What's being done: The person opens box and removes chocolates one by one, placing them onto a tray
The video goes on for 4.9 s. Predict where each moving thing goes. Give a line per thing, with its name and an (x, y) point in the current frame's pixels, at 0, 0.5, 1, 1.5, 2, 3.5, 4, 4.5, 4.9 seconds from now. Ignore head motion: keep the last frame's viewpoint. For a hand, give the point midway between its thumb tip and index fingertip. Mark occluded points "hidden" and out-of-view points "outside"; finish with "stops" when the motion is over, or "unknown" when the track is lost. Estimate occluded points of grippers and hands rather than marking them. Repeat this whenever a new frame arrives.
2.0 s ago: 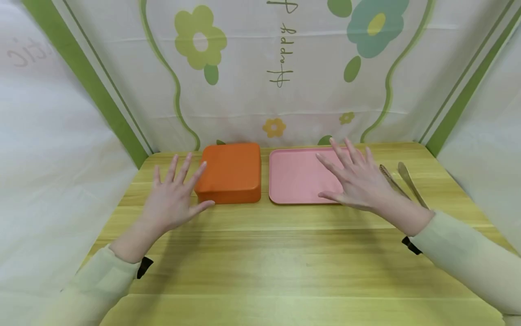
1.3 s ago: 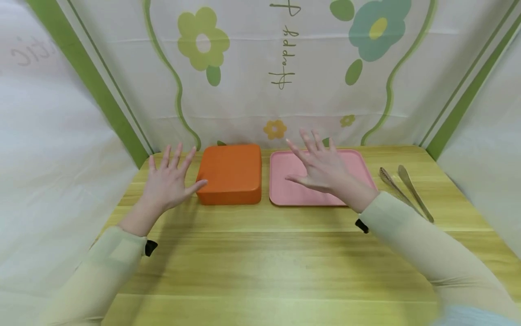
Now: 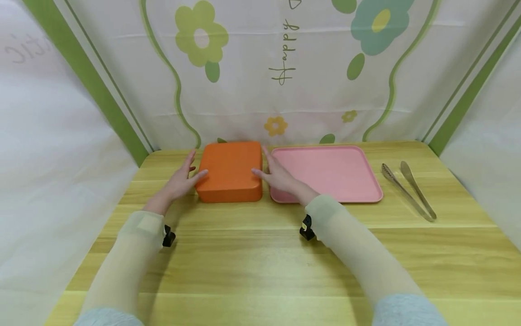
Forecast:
right hand: (257, 156) (254, 163) (253, 164) (253, 165) (252, 165) (253, 160) (251, 159) stops

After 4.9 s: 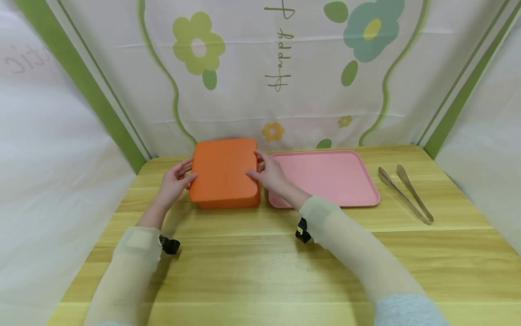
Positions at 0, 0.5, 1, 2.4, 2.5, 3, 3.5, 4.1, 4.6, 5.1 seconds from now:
orange square box lid: (224, 168) (226, 172) (228, 185) (231, 238) (231, 239) (230, 241) stops
left hand: (193, 165) (193, 167) (194, 175) (198, 220) (198, 222) (200, 224) (200, 226) (198, 223) (189, 195) (199, 180)
right hand: (249, 160) (252, 158) (257, 167) (263, 217) (263, 218) (261, 221) (260, 221) (266, 221) (283, 221) (299, 215)

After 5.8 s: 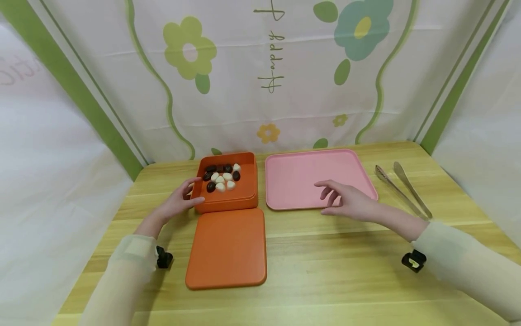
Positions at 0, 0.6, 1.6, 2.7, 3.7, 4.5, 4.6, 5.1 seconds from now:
metal tongs: (404, 189) (404, 189) (404, 189) (396, 188) (394, 170) (352, 150) (347, 150) (318, 153)
right hand: (319, 200) (354, 190) (395, 179) (400, 183) (404, 174) (366, 155) (361, 155) (330, 154)

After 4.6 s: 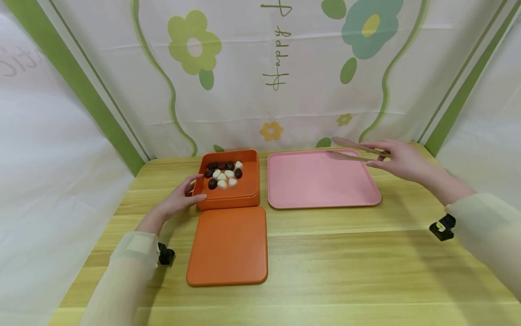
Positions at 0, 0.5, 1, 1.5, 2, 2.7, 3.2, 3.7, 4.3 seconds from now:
metal tongs: (358, 150) (328, 152) (298, 152) (276, 155) (256, 164) (244, 175) stops
right hand: (366, 155) (335, 154) (307, 152) (283, 154) (263, 164) (251, 174) stops

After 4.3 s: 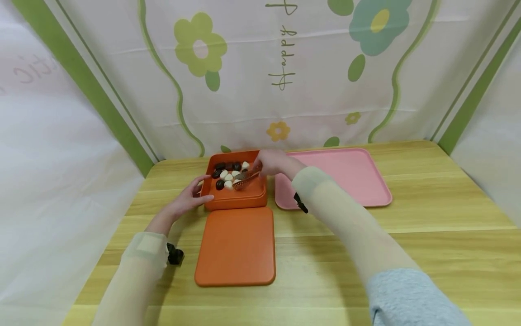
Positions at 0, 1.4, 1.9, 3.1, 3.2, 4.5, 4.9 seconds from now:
metal tongs: (247, 177) (252, 168) (268, 155) (305, 156) (304, 157) (310, 155) (304, 159)
white chocolate piece: (237, 181) (240, 174) (250, 159) (290, 159) stops
right hand: (255, 174) (259, 168) (276, 152) (314, 155) (314, 156) (318, 153) (313, 157)

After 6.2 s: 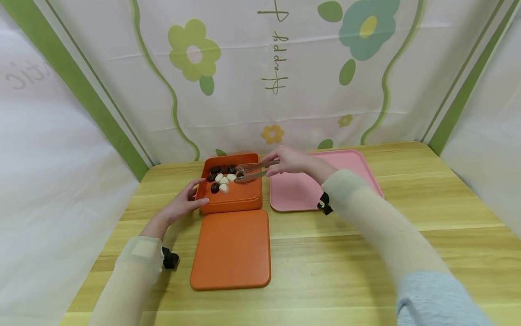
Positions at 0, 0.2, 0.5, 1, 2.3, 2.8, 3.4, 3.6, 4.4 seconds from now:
metal tongs: (256, 171) (251, 172) (245, 175) (233, 182) (231, 183) (232, 176) (256, 167) (264, 168) (300, 165)
white chocolate piece: (224, 188) (224, 188) (224, 188) (224, 188) (221, 187) (221, 179) (243, 170) (251, 171) (284, 167)
right hand: (262, 171) (256, 171) (250, 174) (239, 182) (236, 182) (241, 174) (265, 166) (273, 168) (309, 164)

